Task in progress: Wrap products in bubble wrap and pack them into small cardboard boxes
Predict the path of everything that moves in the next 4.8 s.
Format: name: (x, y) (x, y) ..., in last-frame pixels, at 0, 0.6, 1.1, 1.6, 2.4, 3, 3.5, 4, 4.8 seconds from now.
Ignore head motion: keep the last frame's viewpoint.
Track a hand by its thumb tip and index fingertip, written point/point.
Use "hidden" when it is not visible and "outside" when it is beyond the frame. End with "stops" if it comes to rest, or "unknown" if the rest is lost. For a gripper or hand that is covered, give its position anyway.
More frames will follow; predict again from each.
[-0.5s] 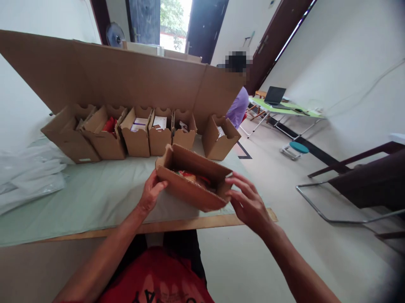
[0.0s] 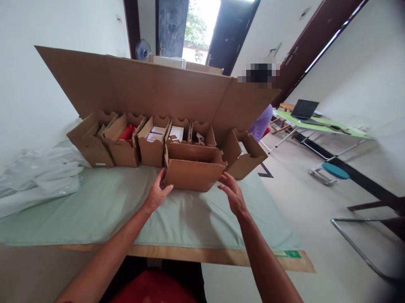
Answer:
clear bubble wrap sheet: hidden (28, 174) (23, 174) outside (112, 209) (170, 219) (183, 218) (183, 219) (170, 219)
left hand: (172, 183)/(166, 168) (127, 181)/(126, 170) (42, 168)/(17, 156) outside (96, 225)/(91, 204) (136, 193)/(141, 185) (172, 173)/(180, 172) (168, 204)/(169, 182) (184, 238)/(190, 226)
right hand: (219, 181)/(221, 169) (209, 198)/(219, 186) unknown

